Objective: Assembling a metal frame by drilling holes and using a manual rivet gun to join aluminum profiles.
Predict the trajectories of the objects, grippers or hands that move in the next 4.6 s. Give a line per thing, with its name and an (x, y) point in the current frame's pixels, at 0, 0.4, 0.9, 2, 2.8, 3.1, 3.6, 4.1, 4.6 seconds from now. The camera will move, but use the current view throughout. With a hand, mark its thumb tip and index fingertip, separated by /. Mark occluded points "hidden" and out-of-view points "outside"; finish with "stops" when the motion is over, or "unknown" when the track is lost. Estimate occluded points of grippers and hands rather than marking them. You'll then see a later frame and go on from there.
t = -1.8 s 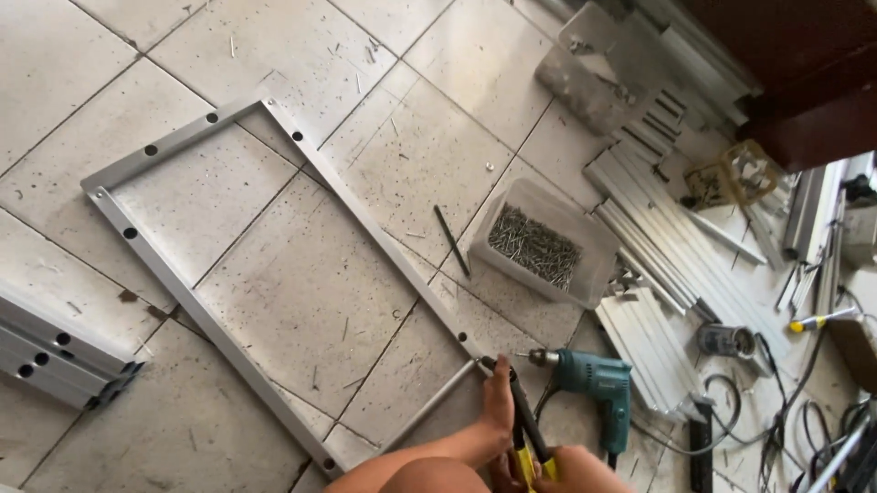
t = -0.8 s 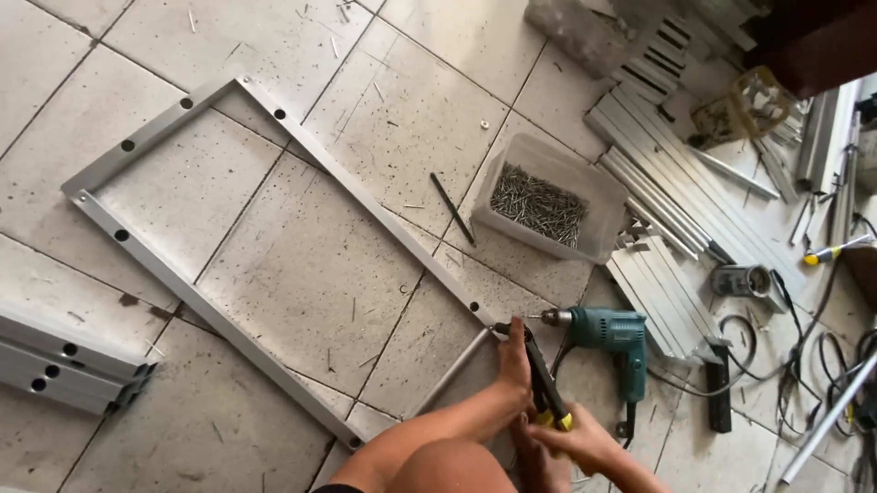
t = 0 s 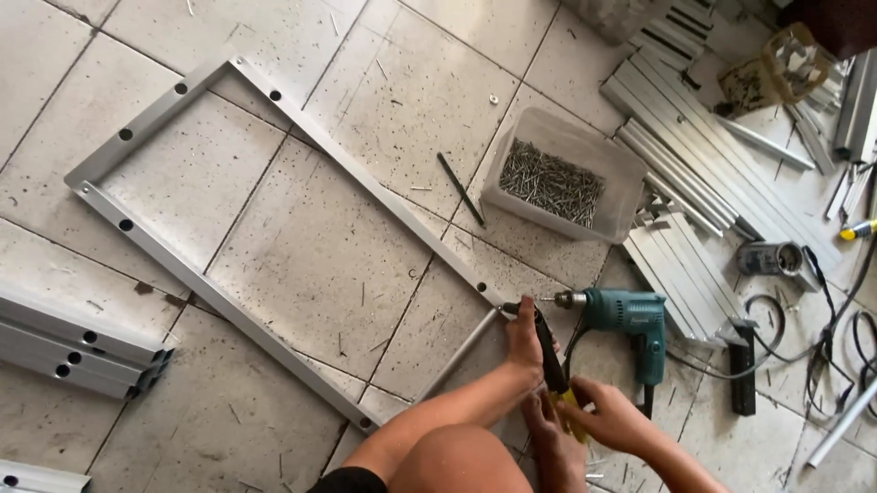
black rivet gun with yellow grips: (551, 363) (549, 366) (550, 355) (545, 345) (540, 337) (583, 351) (596, 481) stops
rectangular aluminum frame: (288, 246) (288, 246) (288, 246) (288, 246) (288, 246) (288, 246) (288, 246) (288, 246) (428, 325)
left hand: (527, 297)/(542, 330) (527, 295)/(537, 327) (532, 296)/(541, 326) (518, 296)/(544, 333) (535, 298)/(543, 307) (592, 352)/(577, 343) (442, 392)/(436, 374) (339, 475)/(354, 446) (394, 419)/(394, 414)
right hand: (558, 406)/(566, 413) (568, 402)/(571, 417) (559, 421)/(560, 406) (543, 409)/(549, 402) (538, 401)/(552, 401) (604, 447)/(608, 428) (533, 396)/(535, 394) (593, 380)/(597, 363) (560, 355)/(551, 319)

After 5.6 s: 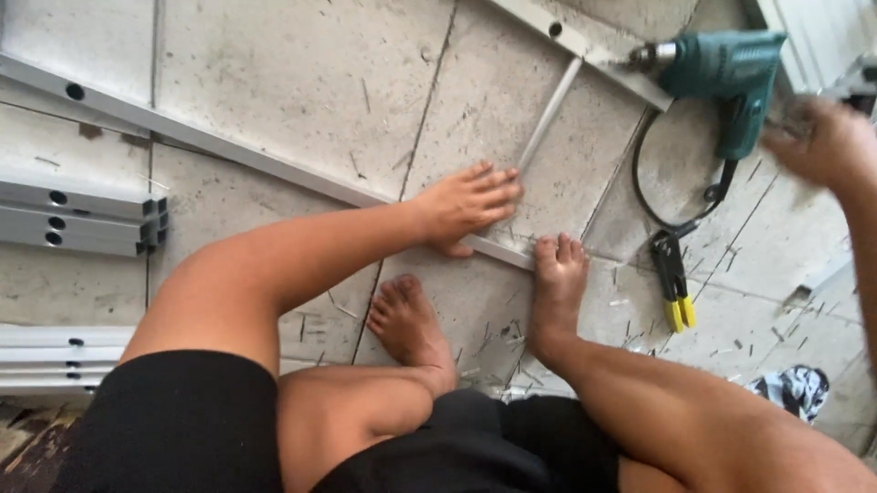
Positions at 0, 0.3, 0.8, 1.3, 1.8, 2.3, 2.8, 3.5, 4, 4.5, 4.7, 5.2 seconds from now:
teal electric drill: (724, 71) (722, 91) (725, 113) (705, 237) (591, 332) (574, 327) (536, 334) (532, 303) (543, 326) (549, 323) (529, 331) (521, 316)
rectangular aluminum frame: (349, 89) (363, 120) (376, 145) (385, 178) (390, 188) (391, 192) (383, 185) (377, 173) (377, 180) (378, 176) (378, 176) (373, 149)
left hand: (468, 253)/(512, 209) (468, 258)/(520, 197) (466, 254)/(524, 187) (466, 254)/(522, 189) (466, 251)/(513, 190) (462, 249)/(514, 188) (465, 249)/(510, 189) (465, 249)/(503, 193) (468, 248)/(507, 192) (467, 249)/(506, 190) (464, 251)/(507, 192) (467, 258)/(513, 192)
right hand: (543, 255)/(553, 242) (551, 235)/(555, 238) (550, 244)/(549, 243) (547, 236)/(573, 235) (629, 393)/(622, 319) (615, 373)/(604, 310) (594, 389)/(552, 321) (608, 374)/(553, 290) (602, 377)/(566, 312) (603, 381)/(577, 311) (607, 399)/(554, 324) (609, 377)/(542, 312)

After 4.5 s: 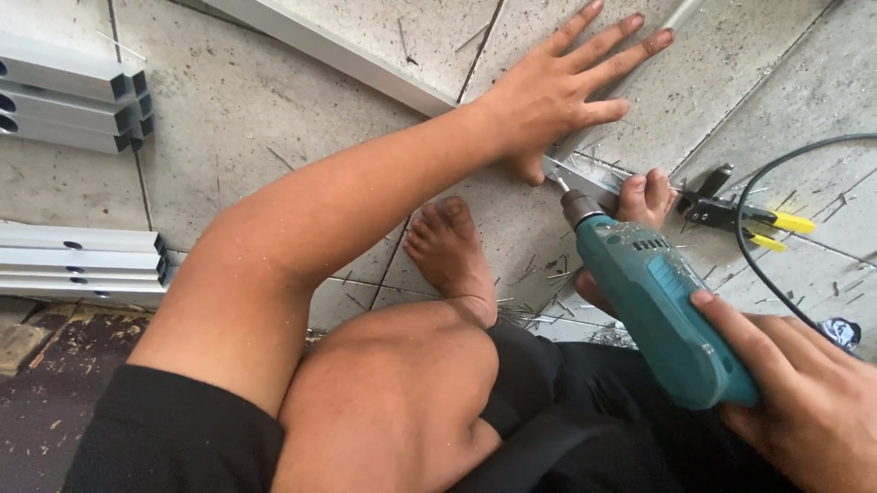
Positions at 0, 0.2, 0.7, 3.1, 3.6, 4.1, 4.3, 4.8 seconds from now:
black rivet gun with yellow grips: (732, 215) (732, 215) (732, 215) hidden hidden hidden (875, 79) outside
teal electric drill: (658, 308) (630, 313) (628, 295) hidden hidden outside stops
rectangular aluminum frame: (459, 79) (458, 79) (457, 30) outside stops
left hand: (540, 180)/(613, 107) (536, 182)/(613, 109) (538, 192)/(624, 110) (484, 247)/(511, 197) (491, 234)/(524, 189) (501, 226)/(528, 186) (634, 287)/(640, 208) outside/(861, 48)
right hand: (708, 382)/(699, 299) (704, 400)/(664, 310) (709, 372)/(647, 290) unknown

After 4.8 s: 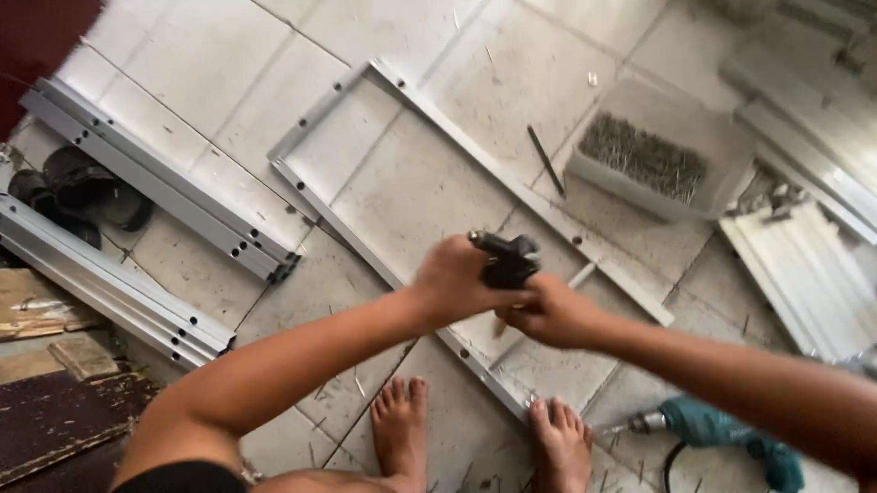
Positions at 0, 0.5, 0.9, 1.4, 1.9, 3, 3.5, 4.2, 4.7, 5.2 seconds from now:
black rivet gun with yellow grips: (507, 267) (452, 364) (436, 392) (437, 401) (454, 378) (457, 284) (457, 226) (465, 173) (474, 205) (551, 292)
small silver blind rivet: hidden hidden hidden hidden (575, 174) (428, 246) (369, 203) (357, 94) hidden hidden
left hand: (541, 305)/(508, 271) (450, 384)/(443, 360) (435, 417)/(423, 390) (431, 429)/(422, 398) (443, 400)/(434, 375) (469, 323)/(433, 298) (478, 263)/(441, 245) (465, 253)/(277, 91) (471, 284)/(403, 179) unknown
right hand: (497, 324)/(514, 325) (627, 154)/(616, 139) (620, 147)/(619, 140) (591, 152)/(591, 139) (566, 152)/(567, 162) (481, 370)/(455, 285) (421, 309)/(423, 305) (423, 311)/(430, 316) (500, 293)/(462, 241) (578, 336)/(555, 304)

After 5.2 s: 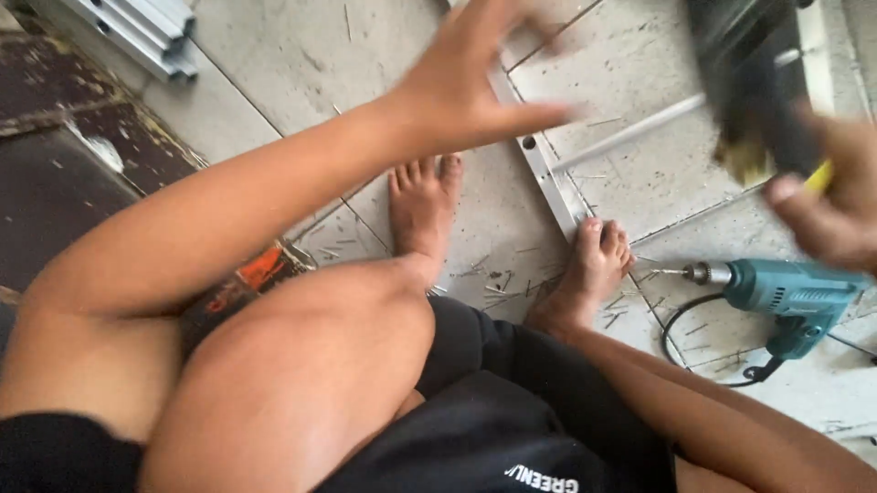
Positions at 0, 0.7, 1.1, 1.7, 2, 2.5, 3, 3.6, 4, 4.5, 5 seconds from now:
black rivet gun with yellow grips: (754, 96) (607, 229) (608, 216) (620, 217) (599, 228) (600, 236) (590, 239) (608, 222) (608, 230) (625, 220) (607, 217)
right hand: (761, 185)/(737, 117) (639, 265)/(653, 223) (649, 242)/(675, 230) (692, 272)/(689, 216) (638, 266)/(645, 243) (641, 282)/(644, 230) (634, 306)/(653, 244) (648, 261)/(662, 235) (643, 271)/(662, 229) (662, 273)/(677, 221) (633, 251)/(655, 242)

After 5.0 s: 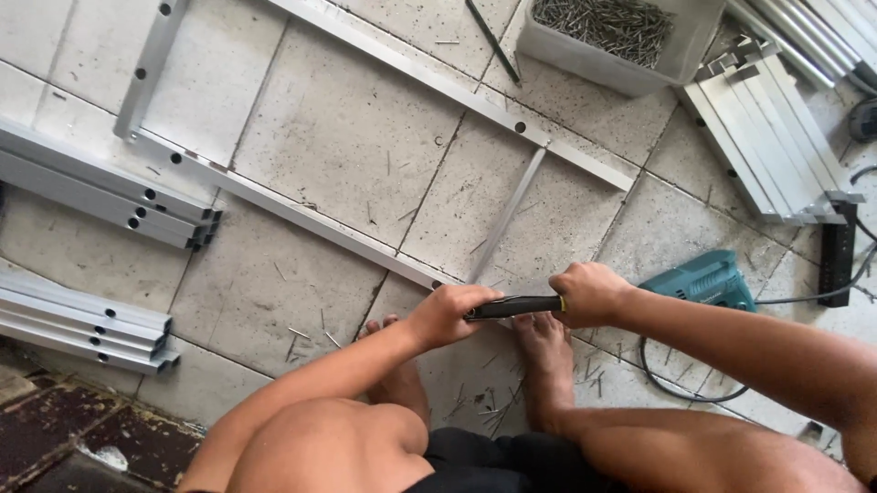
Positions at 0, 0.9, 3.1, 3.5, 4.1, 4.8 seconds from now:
black rivet gun with yellow grips: (518, 307) (516, 293) (437, 285) (449, 292) (473, 287) (386, 185)
small silver blind rivet: hidden hidden hidden hidden (454, 281) (245, 134)
left hand: (491, 322)/(506, 300) (495, 305)/(501, 283) (436, 317)/(427, 274) (444, 317)/(436, 283) (436, 294)/(449, 298) (409, 230)/(410, 209)
right hand: (558, 321)/(570, 305) (549, 304)/(557, 294) unknown

